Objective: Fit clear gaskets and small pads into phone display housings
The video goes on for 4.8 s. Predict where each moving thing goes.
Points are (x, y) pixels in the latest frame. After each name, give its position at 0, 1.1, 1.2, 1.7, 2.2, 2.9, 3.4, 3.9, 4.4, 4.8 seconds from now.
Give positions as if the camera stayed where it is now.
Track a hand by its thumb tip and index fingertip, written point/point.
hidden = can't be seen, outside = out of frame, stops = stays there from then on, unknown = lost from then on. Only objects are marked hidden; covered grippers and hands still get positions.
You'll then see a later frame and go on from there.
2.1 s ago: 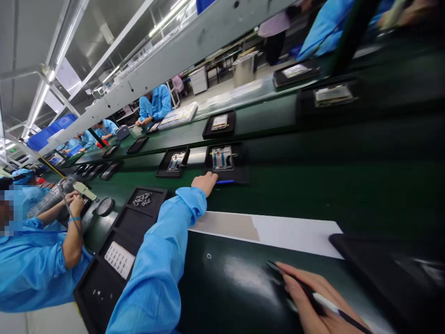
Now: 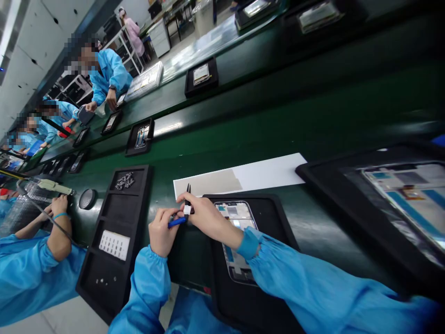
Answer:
blue pen-shaped tool with cream tip: (176, 222) (168, 213) (166, 214) (173, 262) (171, 231) (176, 235) (188, 252) (183, 224) (177, 222) (203, 203)
black tweezers with white wrap: (188, 204) (199, 209) (207, 210) (228, 230) (237, 238) (249, 235) (255, 231) (346, 234) hidden (260, 199)
left hand: (175, 215)/(178, 212) (169, 211)/(169, 209) (169, 210)/(166, 203) (185, 259)/(199, 250) (173, 217)/(185, 235) (192, 230)/(187, 231) (203, 238)/(205, 244) (195, 225)/(186, 221) (192, 222)/(183, 218) (213, 203)/(212, 199)
right hand: (185, 214)/(176, 203) (185, 214)/(185, 205) (191, 215)/(191, 206) (206, 226)/(206, 216) (213, 231)/(210, 218) (220, 226)/(226, 212) (227, 220)/(233, 213) (303, 219)/(315, 209) outside (262, 207)/(244, 198)

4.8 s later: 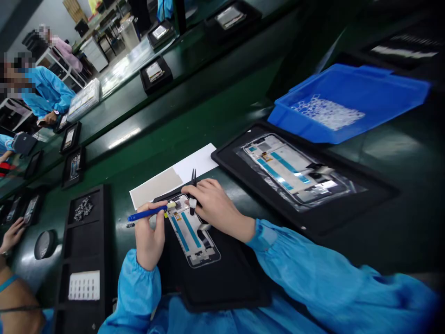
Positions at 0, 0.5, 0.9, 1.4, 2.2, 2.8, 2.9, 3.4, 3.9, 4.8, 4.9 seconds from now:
blue pen-shaped tool with cream tip: (150, 212) (159, 213) (169, 213) (171, 216) (178, 224) (132, 211) (143, 221) (188, 229) (188, 232) (181, 193) (181, 193)
black tweezers with white wrap: (193, 192) (200, 209) (201, 210) (201, 210) (201, 212) (199, 212) (200, 212) (204, 210) (211, 200) (198, 162) (197, 163)
left hand: (158, 210)/(157, 206) (169, 211)/(171, 207) (176, 211)/(180, 205) (178, 212)/(182, 207) (179, 216)/(187, 214) (143, 208)/(142, 209) (152, 215)/(158, 216) (175, 224)/(183, 211) (173, 223)/(183, 211) (184, 196)/(179, 185) (183, 197)/(179, 186)
right hand: (196, 198)/(183, 194) (202, 211)/(189, 205) (203, 211)/(191, 206) (203, 211)/(190, 206) (205, 212)/(191, 207) (200, 211)/(188, 206) (201, 211)/(189, 207) (208, 208)/(190, 206) (203, 193)/(195, 192) (184, 166)/(190, 167) (184, 167)/(190, 169)

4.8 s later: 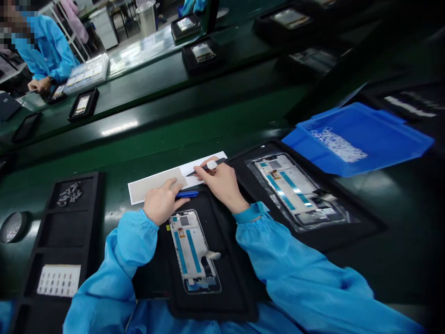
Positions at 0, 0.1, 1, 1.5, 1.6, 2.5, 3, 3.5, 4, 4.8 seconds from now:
blue pen-shaped tool with cream tip: (182, 195) (183, 195) (177, 202) (178, 201) (178, 202) (186, 202) (185, 202) (149, 224) (172, 218) (211, 207)
black tweezers with white wrap: (209, 166) (208, 167) (219, 210) (216, 209) (216, 208) (218, 211) (214, 213) (235, 210) (267, 218) (395, 212)
black tray with yellow-tabbed phone housing: (203, 255) (203, 255) (203, 255) (203, 255) (203, 255) (203, 255) (203, 255) (200, 254) (194, 243) (112, 134)
left hand: (186, 198)/(182, 186) (185, 199)/(182, 187) (183, 206)/(182, 212) (183, 206)/(181, 213) (183, 206)/(181, 213) (183, 207)/(181, 210) (183, 207)/(180, 210) (160, 223)/(161, 216) unknown
right hand: (194, 167)/(199, 170) (193, 169)/(199, 171) (200, 207)/(204, 215) (198, 206)/(202, 214) (198, 206)/(202, 214) (201, 207)/(205, 217) (198, 208)/(203, 217) (215, 203)/(215, 208) (257, 201)/(236, 190) (380, 204)/(366, 189)

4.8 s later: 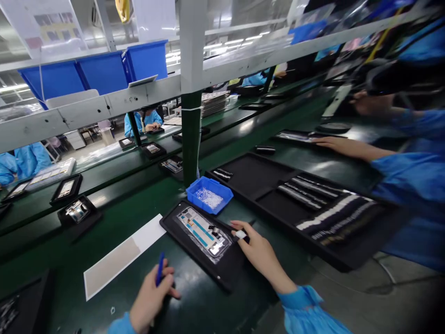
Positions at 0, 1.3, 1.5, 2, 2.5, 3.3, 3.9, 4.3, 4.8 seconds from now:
blue pen-shaped tool with cream tip: (160, 270) outside outside outside (71, 333) (85, 329) outside (89, 325) (101, 333)
black tweezers with white wrap: (242, 235) (192, 280) (152, 276) (148, 283) (145, 288) (148, 290) (146, 294) (147, 281) (151, 280)
black tray with film-backed phone housing: (205, 239) outside stops
left hand: (168, 266)/(164, 259) outside outside/(80, 331) outside/(74, 333) (85, 323)/(87, 325) (75, 311)/(104, 328) (89, 316)/outside (103, 310)/(102, 315) (118, 308)/(116, 311)
right hand: (234, 232)/(229, 225) (177, 290)/(179, 275) (146, 277)/(141, 276) (152, 279)/(135, 288) (144, 285)/(133, 292) (133, 296)/(131, 289) (131, 302)/(128, 293) (131, 297)/(133, 278) (136, 287)/(138, 276)

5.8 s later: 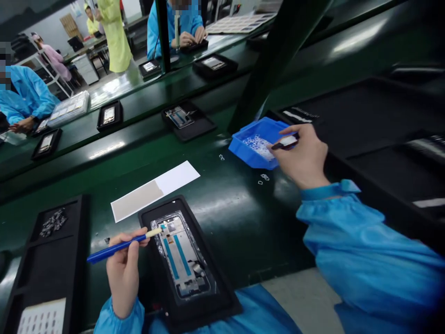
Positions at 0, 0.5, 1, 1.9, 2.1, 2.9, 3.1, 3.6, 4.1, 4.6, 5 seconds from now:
blue pen-shaped tool with cream tip: (124, 245) (137, 225) (152, 219) (164, 226) (166, 228) (173, 240) (171, 240) (177, 241) (162, 208) stops
black tweezers with white wrap: (286, 142) (185, 212) (185, 215) (185, 214) (185, 214) (210, 198) (210, 195) (206, 190) (177, 180) (176, 180) (183, 178)
left hand: (132, 240)/(132, 241) (144, 222)/(139, 221) (157, 221)/(153, 215) (170, 222)/(172, 218) (173, 224)/(174, 220) (162, 235)/(171, 221) (162, 234)/(171, 221) (164, 235)/(172, 222) (166, 210)/(161, 201) stops
right hand: (270, 144)/(278, 136) (185, 211)/(175, 213) (187, 215)/(178, 216) (186, 216)/(179, 217) (186, 215)/(179, 217) (198, 192)/(186, 186) (200, 188)/(188, 185) (190, 187)/(190, 191) (164, 181)/(172, 183) (164, 184)/(171, 186) (169, 178)/(178, 183)

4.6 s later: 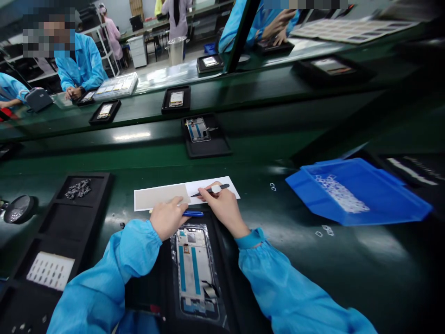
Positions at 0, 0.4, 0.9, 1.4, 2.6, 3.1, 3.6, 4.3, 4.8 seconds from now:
blue pen-shaped tool with cream tip: (187, 213) (185, 213) (187, 215) (188, 217) (193, 217) (151, 270) (109, 208) (168, 157) (165, 245)
black tweezers with white wrap: (213, 189) (225, 191) (228, 228) (229, 229) (226, 230) (243, 235) (271, 236) (230, 217) (266, 211)
black tray with film-backed phone housing: (200, 275) (200, 275) (200, 275) (200, 275) (200, 275) (199, 276) (157, 198) (123, 146) (123, 146)
black tray with yellow-tabbed phone housing: (204, 135) (204, 135) (204, 135) (204, 135) (204, 135) (204, 135) (204, 135) (174, 138) (204, 197)
left hand: (188, 216)/(186, 207) (186, 215)/(186, 207) (190, 223)/(188, 230) (189, 223)/(187, 230) (193, 225)/(189, 226) (158, 273)/(156, 249) (128, 205)/(121, 190) (163, 160)/(166, 156) (164, 234)/(174, 226)
right hand: (198, 188)/(204, 193) (210, 185)/(214, 193) (207, 221)/(212, 231) (208, 222)/(211, 233) (208, 225)/(213, 236) (226, 223)/(223, 224) (249, 219)/(244, 218) (218, 209)/(209, 207) (258, 197)/(246, 188)

